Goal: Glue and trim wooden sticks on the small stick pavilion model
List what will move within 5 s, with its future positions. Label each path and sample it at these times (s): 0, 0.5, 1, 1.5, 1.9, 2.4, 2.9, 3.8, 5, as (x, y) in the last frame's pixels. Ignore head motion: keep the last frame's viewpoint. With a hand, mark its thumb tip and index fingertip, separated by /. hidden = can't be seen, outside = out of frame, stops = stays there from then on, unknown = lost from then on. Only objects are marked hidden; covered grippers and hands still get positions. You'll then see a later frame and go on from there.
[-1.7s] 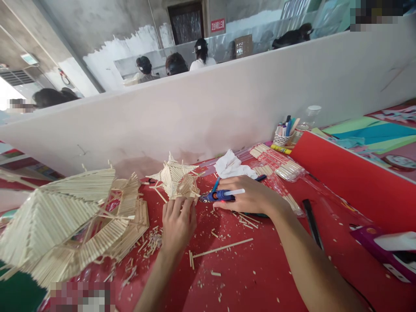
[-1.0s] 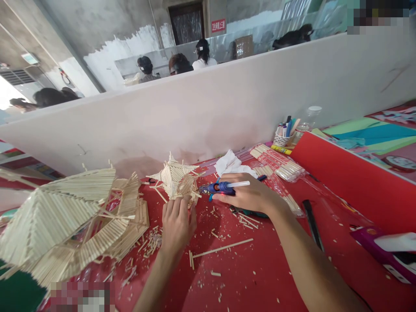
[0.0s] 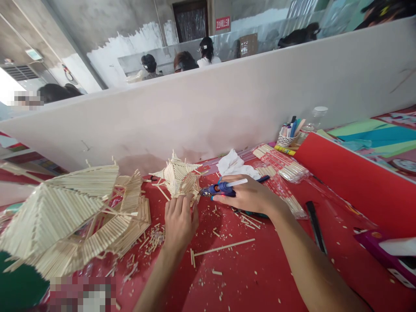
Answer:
left hand: (193, 203)/(194, 198) (192, 203)/(194, 198) (193, 205)/(196, 202) (189, 206)/(195, 203) (192, 202)/(193, 201) (183, 207)/(187, 205) (162, 206)/(167, 201) (179, 206)/(185, 199) (187, 206)/(195, 197)

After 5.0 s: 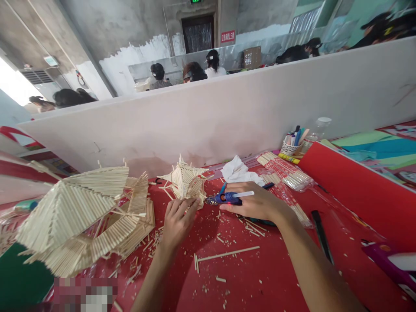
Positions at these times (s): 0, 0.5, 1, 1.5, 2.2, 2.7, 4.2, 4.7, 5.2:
blue hot glue gun: (226, 198) (226, 198) (227, 198) (232, 200) (242, 201) (255, 207) (223, 216) (220, 218) (220, 221)
left hand: (193, 209)/(201, 200) (195, 208)/(196, 206) (192, 220)/(201, 217) (183, 222)/(183, 226) (184, 230)/(183, 233) (160, 239)/(166, 233) (142, 254)/(146, 249) (159, 244)/(159, 246) (169, 245)/(169, 251)
right hand: (220, 205)/(228, 205) (221, 206)/(229, 206) (222, 206)/(230, 206) (226, 208)/(234, 207) (237, 210)/(235, 210) (254, 217)/(245, 213) (226, 228)/(228, 218) (231, 231)/(226, 224) (226, 228)/(224, 219)

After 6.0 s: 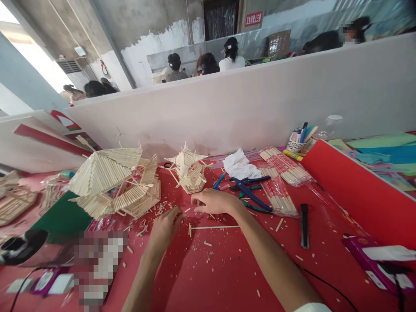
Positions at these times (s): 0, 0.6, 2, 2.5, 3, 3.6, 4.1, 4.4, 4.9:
short wooden stick piece: (187, 211) (193, 206) (208, 193) (208, 189) (202, 186) stops
left hand: (181, 214)/(181, 218) (161, 216)/(167, 208) (209, 194)/(208, 198) (210, 190)/(211, 197) (206, 190)/(208, 189) (204, 188)/(205, 194) stops
right hand: (197, 209)/(193, 208) (198, 203)/(201, 211) (205, 204)/(212, 216) (210, 198)/(218, 210) (210, 182)/(208, 180) (206, 183)/(201, 178) (205, 184)/(198, 179) (204, 184)/(198, 178) (204, 183)/(199, 182)

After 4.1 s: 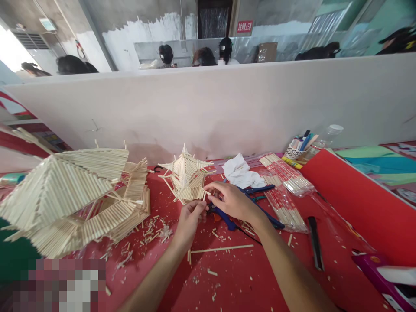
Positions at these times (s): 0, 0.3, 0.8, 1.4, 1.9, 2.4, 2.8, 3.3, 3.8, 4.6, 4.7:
left hand: (207, 200)/(208, 210) (206, 201)/(207, 210) (206, 200)/(207, 211) (207, 202)/(208, 209) (211, 207)/(212, 209) (220, 219)/(220, 217) (216, 212)/(216, 213) (216, 211)/(213, 211) (215, 212)/(214, 211) (219, 215)/(216, 215) (221, 218)/(219, 220)
right hand: (209, 197)/(200, 190) (209, 197)/(201, 190) (209, 196)/(202, 194) (212, 196)/(205, 190) (229, 186)/(230, 193) (228, 184)/(231, 189) (222, 182)/(228, 190) (222, 193)/(214, 193) (219, 192)/(215, 192) stops

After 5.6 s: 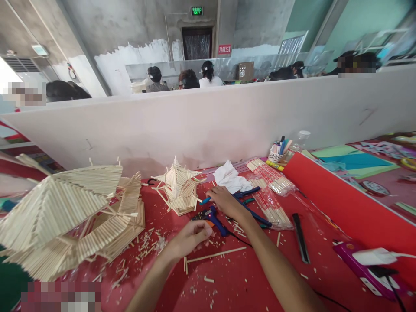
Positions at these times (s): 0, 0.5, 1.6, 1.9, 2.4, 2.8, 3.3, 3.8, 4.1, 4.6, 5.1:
light blue pen: (206, 200) (214, 183) (208, 182) hidden (194, 189) (192, 190) hidden hidden hidden (162, 201) (158, 203)
left hand: (215, 229)/(209, 239) (204, 214)/(205, 218) (200, 209)/(203, 218) stops
right hand: (213, 199)/(207, 198) (221, 188)/(216, 185) (214, 183)/(216, 187) (206, 197)/(202, 196) stops

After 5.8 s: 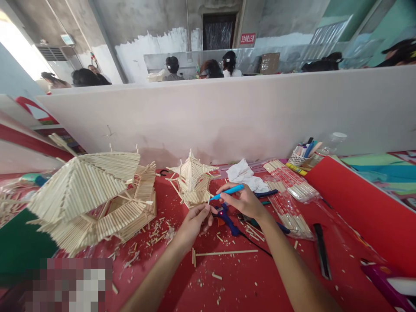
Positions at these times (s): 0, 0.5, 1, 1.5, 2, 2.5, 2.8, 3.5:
light blue pen: (228, 192) (227, 192) (233, 191) (249, 178) (240, 193) (232, 224) (225, 231) (202, 242)
left hand: (212, 204)/(216, 214) (212, 204)/(215, 214) (215, 207)/(216, 214) (233, 232)/(224, 242) (243, 274)/(226, 280) (229, 224)/(224, 235) (230, 232)/(218, 235) (192, 253)/(191, 256)
right hand: (220, 196)/(216, 194) (219, 197)/(216, 196) (225, 195)/(220, 193) (241, 179)/(234, 178) (235, 197)/(232, 198) (229, 225)/(226, 226) (227, 227)/(223, 230) (240, 197)/(233, 199)

